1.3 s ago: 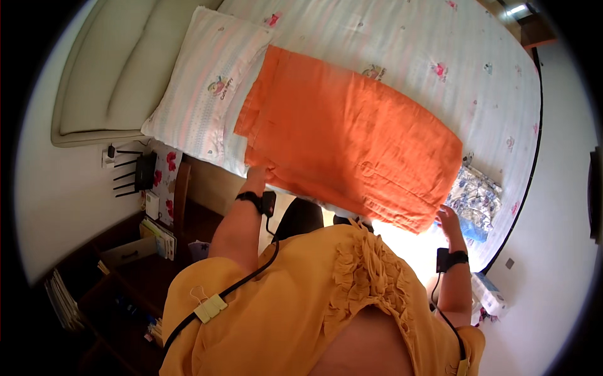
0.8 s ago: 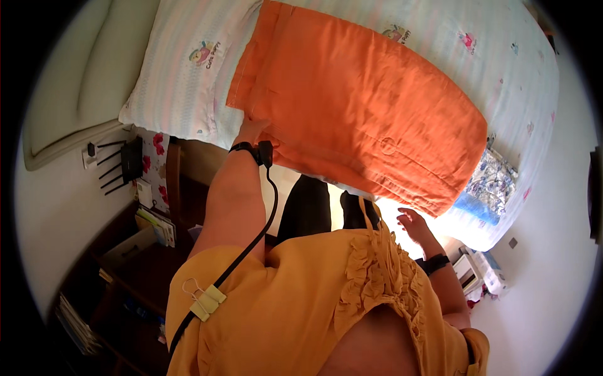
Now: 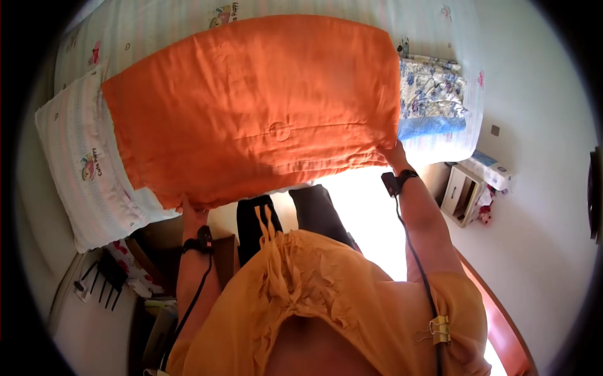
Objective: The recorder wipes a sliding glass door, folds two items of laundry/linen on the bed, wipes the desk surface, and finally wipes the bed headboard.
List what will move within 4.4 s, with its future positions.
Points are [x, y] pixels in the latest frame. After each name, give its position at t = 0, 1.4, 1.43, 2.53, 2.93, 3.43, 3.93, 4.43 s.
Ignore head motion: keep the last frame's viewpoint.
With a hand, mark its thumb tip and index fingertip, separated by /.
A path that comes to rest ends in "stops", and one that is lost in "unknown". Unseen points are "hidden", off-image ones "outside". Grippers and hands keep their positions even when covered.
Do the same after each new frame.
orange duvet cover: [264, 111] [277, 109] [277, 110] [302, 103] [270, 102] [255, 107] [261, 106] [263, 112]
left hand: [180, 192]/[193, 188] [235, 154]/[254, 160] [233, 154]/[252, 159] [86, 60]/[97, 37] [99, 114]/[104, 107] [208, 133]/[199, 122] [216, 141]/[220, 140] [166, 165]/[165, 166]
right hand: [377, 142]/[388, 140] [428, 110]/[429, 128] [429, 111]/[427, 131] [435, 5]/outside [411, 81]/[413, 91] [355, 138]/[355, 114] [394, 139]/[398, 140] [395, 144]/[393, 145]

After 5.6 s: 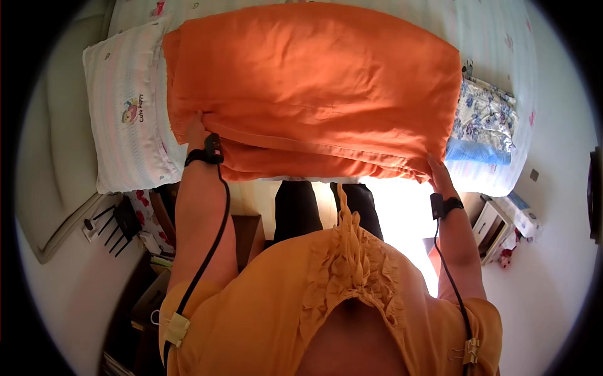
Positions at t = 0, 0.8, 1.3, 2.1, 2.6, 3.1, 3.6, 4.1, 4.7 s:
orange duvet cover: [316, 94] [335, 98] [316, 142] hidden [303, 35] [298, 62] [370, 59] [361, 102] [337, 111]
left hand: [199, 107]/[202, 110] [185, 102]/[190, 92] [203, 204]/[198, 197] unknown
right hand: [428, 151]/[422, 150] [499, 179]/[484, 166] [429, 191]/[421, 192] unknown

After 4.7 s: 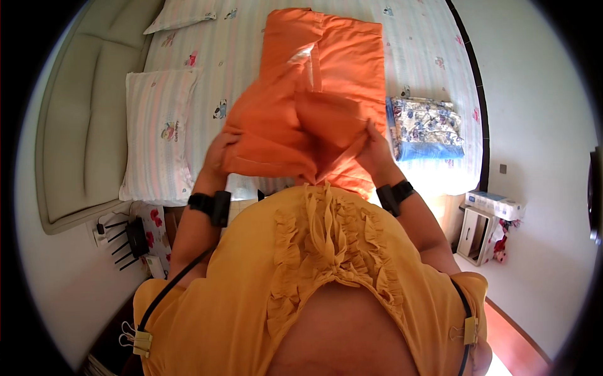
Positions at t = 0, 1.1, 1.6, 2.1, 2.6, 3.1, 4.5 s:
orange duvet cover: [316, 108] [334, 92] [358, 137] [355, 144] [357, 132] [356, 130] outside
left hand: [234, 133]/[244, 122] [325, 74]/[330, 60] [288, 162]/[283, 158] [338, 145]/[336, 129] [326, 103]/[330, 96] [296, 109]/[292, 107] unknown
right hand: [370, 118]/[351, 114] [378, 164]/[360, 156] [432, 258]/[428, 257] [407, 232]/[404, 235] [411, 231]/[409, 234] [403, 238]/[401, 234] unknown

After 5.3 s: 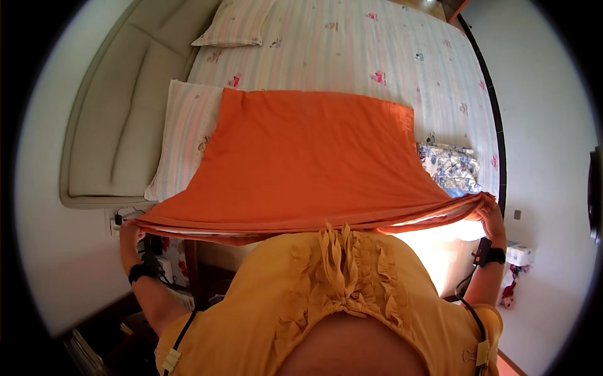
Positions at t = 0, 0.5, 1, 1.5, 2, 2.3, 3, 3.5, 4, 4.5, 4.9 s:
orange duvet cover: [316, 164] [309, 130] [329, 125] [311, 128] [338, 158] [328, 156] [299, 155] [309, 157] [369, 165] [314, 141] [314, 141]
left hand: [137, 226]/[138, 220] [157, 125]/[155, 123] [291, 181]/[292, 184] [285, 212]/[286, 214] [277, 183]/[278, 189] [273, 179]/[275, 181] [248, 189]/[259, 180] [268, 181]/[269, 174] [343, 207]/[344, 209] [308, 231]/[309, 233] [276, 272]/[279, 270]
right hand: [475, 201]/[473, 193] [459, 108]/[461, 106] [411, 169]/[413, 170] [397, 157]/[393, 159] [456, 206]/[453, 204] [449, 196]/[446, 193] [335, 185]/[333, 176] [341, 178]/[345, 175] [419, 196]/[423, 191] [360, 201]/[356, 195] [320, 220]/[318, 220]

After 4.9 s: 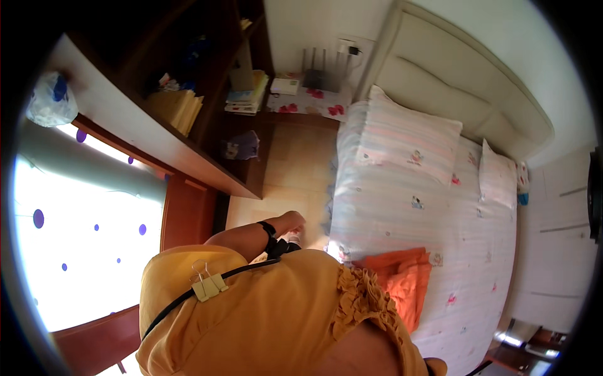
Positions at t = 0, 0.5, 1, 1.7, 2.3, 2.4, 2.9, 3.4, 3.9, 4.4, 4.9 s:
pastel striped pillow: [411, 139] [411, 139] [411, 139] [406, 134] [414, 131] [419, 137] [428, 141] stops
purple patterned cleaning cloth: [242, 146] [242, 146] [242, 146] [242, 146] [242, 146] [242, 146] [242, 146] [242, 146] [242, 146] [242, 148] [257, 138]
left hand: [306, 219]/[306, 221] [268, 175]/[269, 177] [263, 173]/[264, 176] [334, 151]/[332, 152] [391, 139]/[389, 141] [399, 140]/[397, 139] [368, 169]/[364, 170] [310, 152]/[307, 157] [261, 152]/[251, 152] [250, 146]/[236, 144] [265, 145]/[261, 141]
right hand: [352, 263]/[349, 260] [327, 200]/[328, 196] [324, 165]/[323, 165] [400, 158]/[402, 166] [432, 156]/[431, 156] [440, 160]/[438, 162] [397, 150]/[411, 139] [386, 146]/[394, 136] [315, 145]/[312, 141] [289, 156]/[285, 156] [268, 141]/[264, 136]

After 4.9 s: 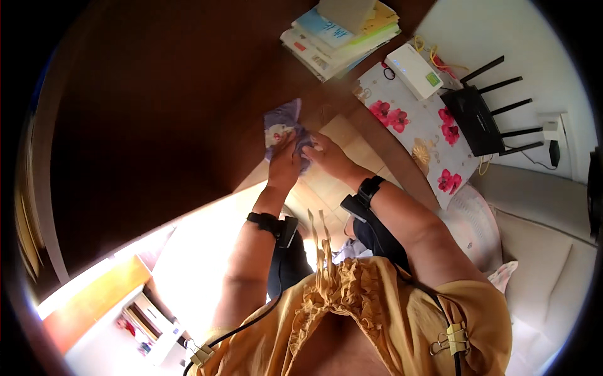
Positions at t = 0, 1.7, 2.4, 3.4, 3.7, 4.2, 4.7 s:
purple patterned cleaning cloth: [285, 133] [209, 202] [169, 194] [179, 197] [94, 229] [159, 296] [99, 281]
left hand: [297, 147]/[297, 132] [210, 180]/[207, 168] [185, 189]/[171, 171] [195, 188]/[191, 172] [101, 221]/[93, 193] [179, 291]/[175, 269] [81, 262]/[63, 245]
right hand: [304, 149]/[306, 130] [202, 184]/[196, 172] [239, 171]/[238, 151] [217, 178]/[211, 167] [205, 187]/[200, 170] [200, 264]/[180, 230] [132, 247]/[109, 231]

